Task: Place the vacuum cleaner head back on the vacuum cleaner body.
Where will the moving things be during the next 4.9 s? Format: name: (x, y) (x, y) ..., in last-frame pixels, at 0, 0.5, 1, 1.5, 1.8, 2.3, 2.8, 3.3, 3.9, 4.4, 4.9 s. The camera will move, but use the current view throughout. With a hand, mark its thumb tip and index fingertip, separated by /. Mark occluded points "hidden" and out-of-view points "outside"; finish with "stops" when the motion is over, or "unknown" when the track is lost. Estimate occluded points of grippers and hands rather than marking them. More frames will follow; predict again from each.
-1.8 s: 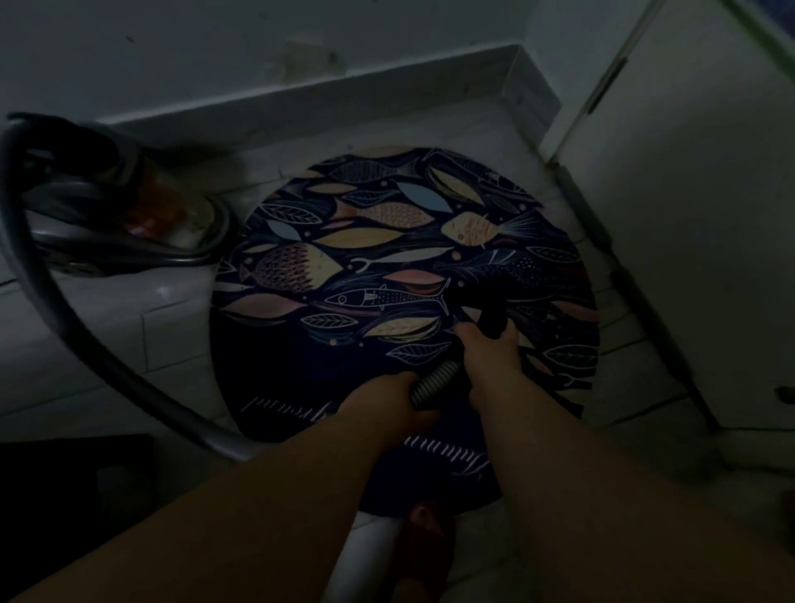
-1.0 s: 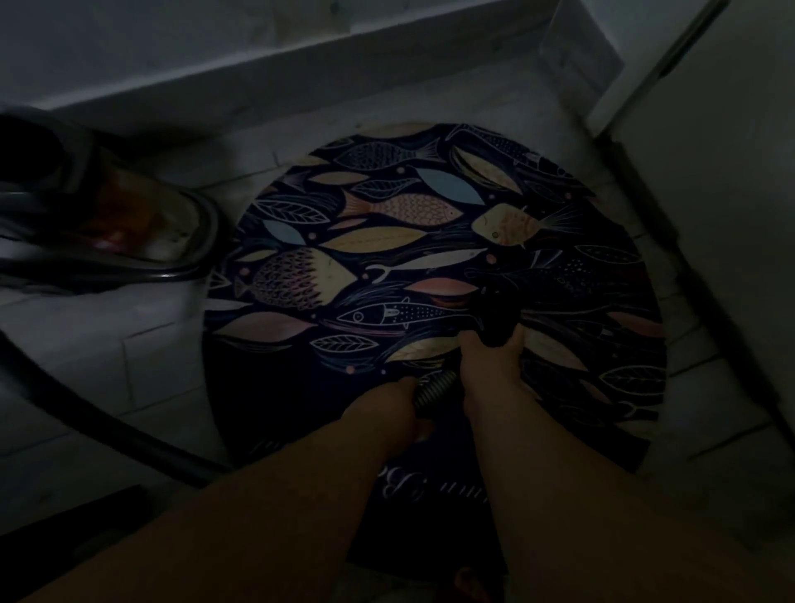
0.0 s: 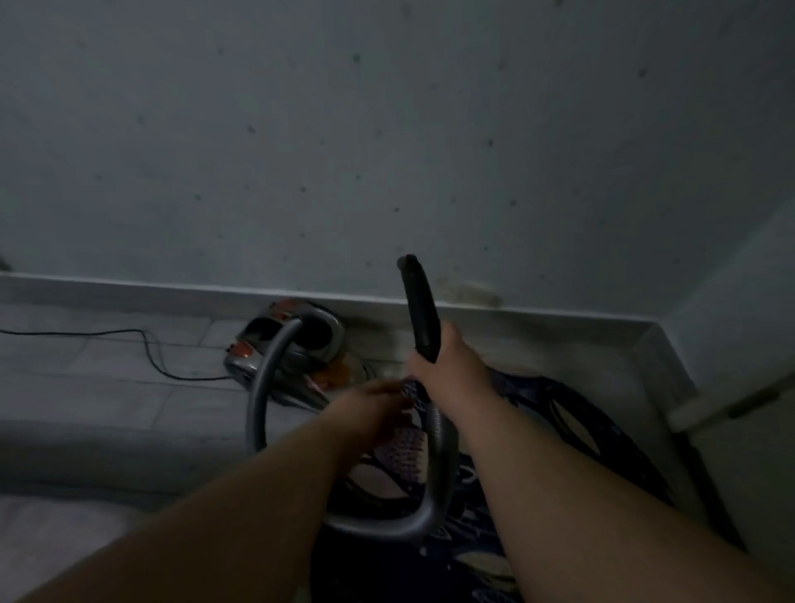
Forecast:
grey canister vacuum cleaner body: (298, 354) (298, 354) (298, 354) (298, 354) (298, 354) (298, 354) (298, 354) (263, 341) (222, 340) (228, 350) (228, 350)
black vacuum nozzle with grey hose: (427, 338) (219, 272) (191, 279) (223, 296) (229, 307) (235, 317) (224, 322) (165, 339) (131, 348) (149, 346) (156, 345)
left hand: (409, 401)/(410, 391) (236, 257)/(242, 274) (200, 273)/(205, 281) (229, 292)/(228, 295) (235, 306)/(233, 303) (241, 314)/(242, 311) (229, 317)/(231, 317) (167, 333)/(161, 336) (132, 343)/(124, 347) (152, 344)/(145, 343) (158, 341)/(148, 339)
right hand: (410, 351)/(427, 329) (260, 321)/(258, 274) (218, 264)/(222, 247) (262, 284)/(263, 271) (270, 297)/(268, 286) (278, 304)/(276, 300) (246, 316)/(258, 306) (229, 321)/(217, 305) (180, 306)/(176, 296) (191, 302)/(180, 298) (192, 304)/(182, 299)

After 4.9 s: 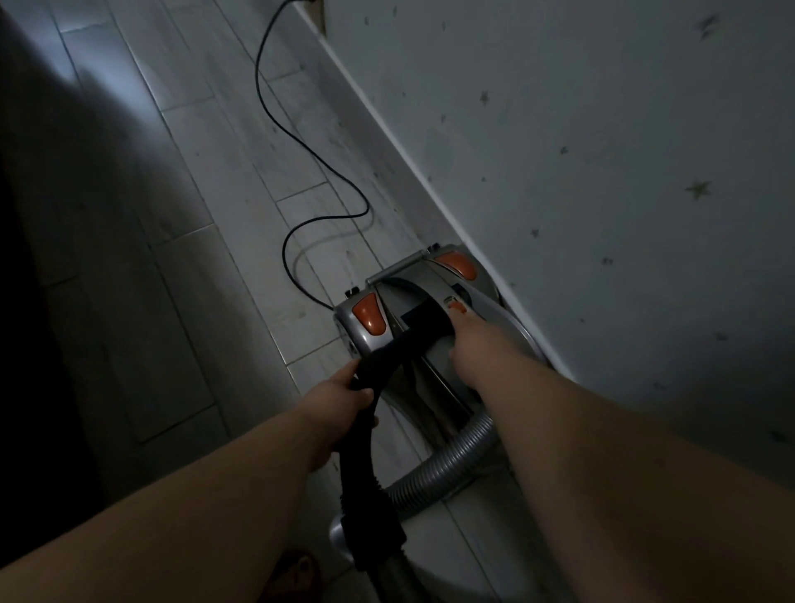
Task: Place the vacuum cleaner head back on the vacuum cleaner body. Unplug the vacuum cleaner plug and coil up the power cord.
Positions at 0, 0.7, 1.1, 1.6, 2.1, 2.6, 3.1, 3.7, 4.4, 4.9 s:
black vacuum nozzle with grey hose: (363, 395) (356, 422) (367, 383) stops
black power cord with plug: (348, 184) (348, 184) (348, 184) (348, 184) (348, 184) (348, 184) (348, 184) (351, 94) (325, 68) (324, 42)
left hand: (371, 391)/(363, 353) (392, 356)/(363, 308) (457, 238)/(391, 181) unknown
right hand: (459, 341)/(453, 304) (453, 344)/(446, 291) (488, 289)/(484, 201) outside outside outside outside outside/(297, 15) outside outside

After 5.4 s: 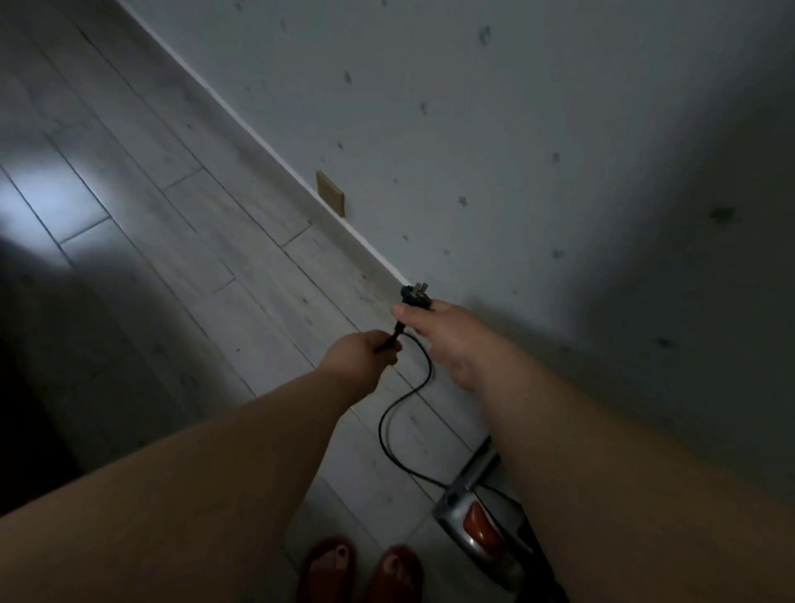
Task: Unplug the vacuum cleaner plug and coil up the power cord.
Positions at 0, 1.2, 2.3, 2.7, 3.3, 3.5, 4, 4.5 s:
black power cord with plug: (414, 297) (473, 436) (420, 471) (419, 472) (411, 464) (418, 469) (432, 493) (479, 469)
left hand: (392, 350)/(397, 347) (453, 476)/(447, 469) (397, 503)/(398, 498) (399, 507)/(400, 500) (389, 499)/(390, 493) (395, 496)/(394, 491) (422, 495)/(412, 469) (427, 516)/(418, 491)
right hand: (388, 308)/(396, 304) (459, 461)/(452, 441) (486, 569)/(476, 517) (491, 571)/(477, 523) (494, 574)/(474, 521) (494, 574)/(475, 521) (490, 578)/(474, 520) (494, 581)/(474, 522)

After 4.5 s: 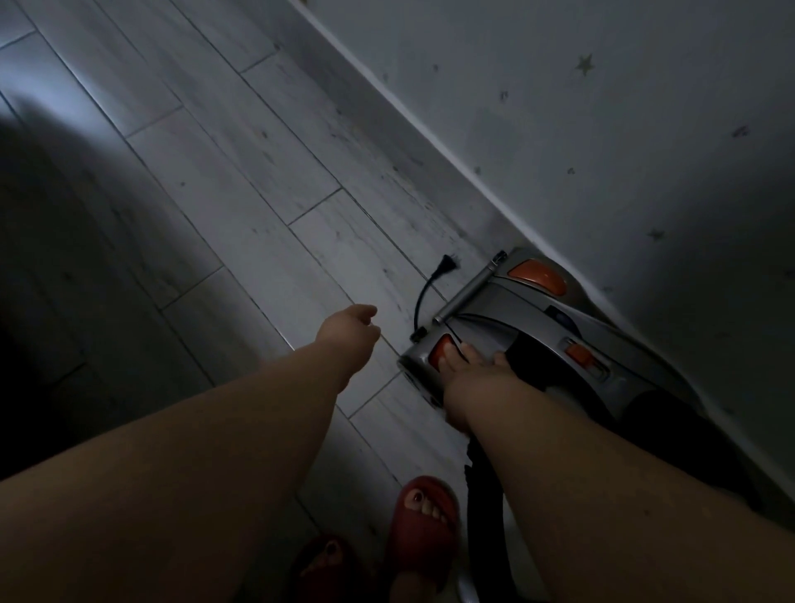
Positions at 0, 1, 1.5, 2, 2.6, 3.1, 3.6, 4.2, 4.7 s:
black power cord with plug: (445, 265) (445, 265) (445, 265) (445, 265) (441, 255) (443, 268) (401, 286) (360, 219) (344, 221)
left hand: (375, 324)/(370, 304) (402, 343)/(397, 326) (404, 346)/(401, 330) (399, 335)/(397, 320) (396, 299)/(392, 289) (394, 298)/(393, 292) (377, 312)/(376, 306) (385, 301)/(380, 296) (375, 256)/(378, 252)
right hand: (460, 412)/(443, 353) (455, 390)/(439, 346) (447, 392)/(435, 353) (445, 382)/(436, 357) (424, 276)/(431, 271) (420, 296)/(430, 300) (404, 317)/(409, 316) (362, 261)/(358, 263) (392, 255)/(392, 249)

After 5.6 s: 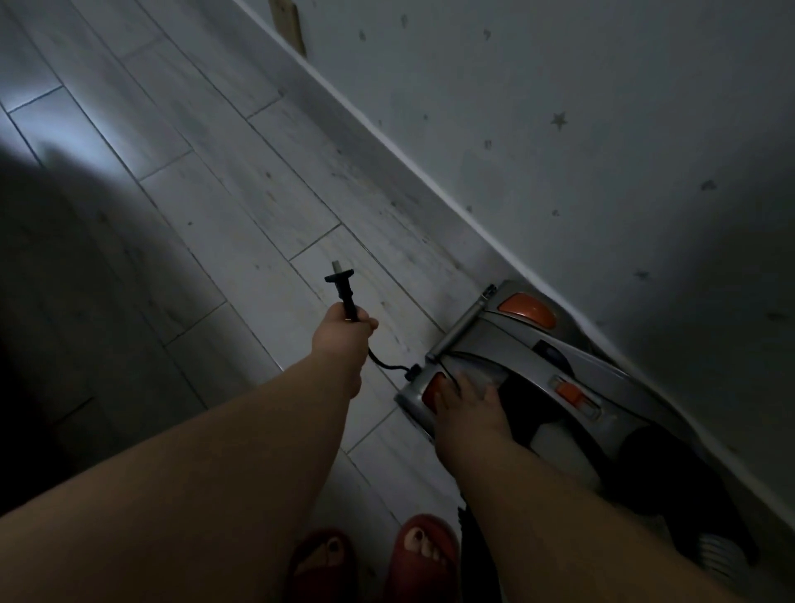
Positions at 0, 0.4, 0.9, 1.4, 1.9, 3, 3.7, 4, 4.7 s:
grey canister vacuum cleaner body: (559, 416) (559, 416) (559, 416) (559, 416) (559, 416) (492, 368) hidden hidden hidden
black power cord with plug: (340, 280) (342, 309) (414, 372) (414, 372) (414, 372) (376, 336) outside outside outside
left hand: (365, 330)/(365, 318) (368, 330)/(352, 319) (382, 349)/(370, 334) (407, 357)/(397, 341) (509, 375)/(495, 361) (479, 336)/(446, 304) unknown
right hand: (442, 429)/(437, 384) (442, 429)/(437, 382) (441, 433)/(437, 383) (467, 406)/(450, 350) (568, 409)/(554, 347) (494, 370)/(510, 354) unknown

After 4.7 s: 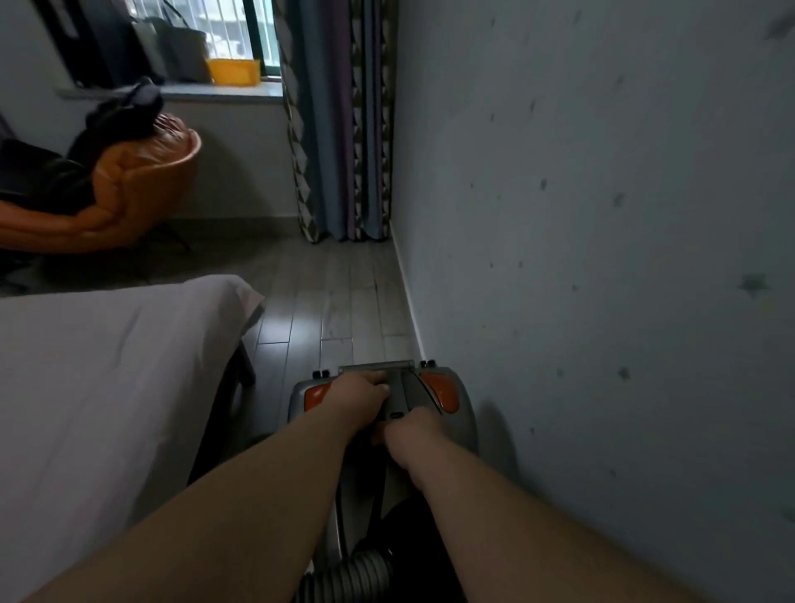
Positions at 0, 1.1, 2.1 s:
grey canister vacuum cleaner body: (385, 479) (357, 202) (362, 211)
black vacuum nozzle with grey hose: hidden (313, 161) (339, 185)
black power cord with plug: (320, 374) (329, 199) (347, 213)
left hand: (388, 383)/(387, 369) (358, 180)/(358, 181) (363, 202)/(364, 203)
right hand: (373, 429)/(385, 433) (351, 199)/(360, 208) (360, 213)/(365, 218)

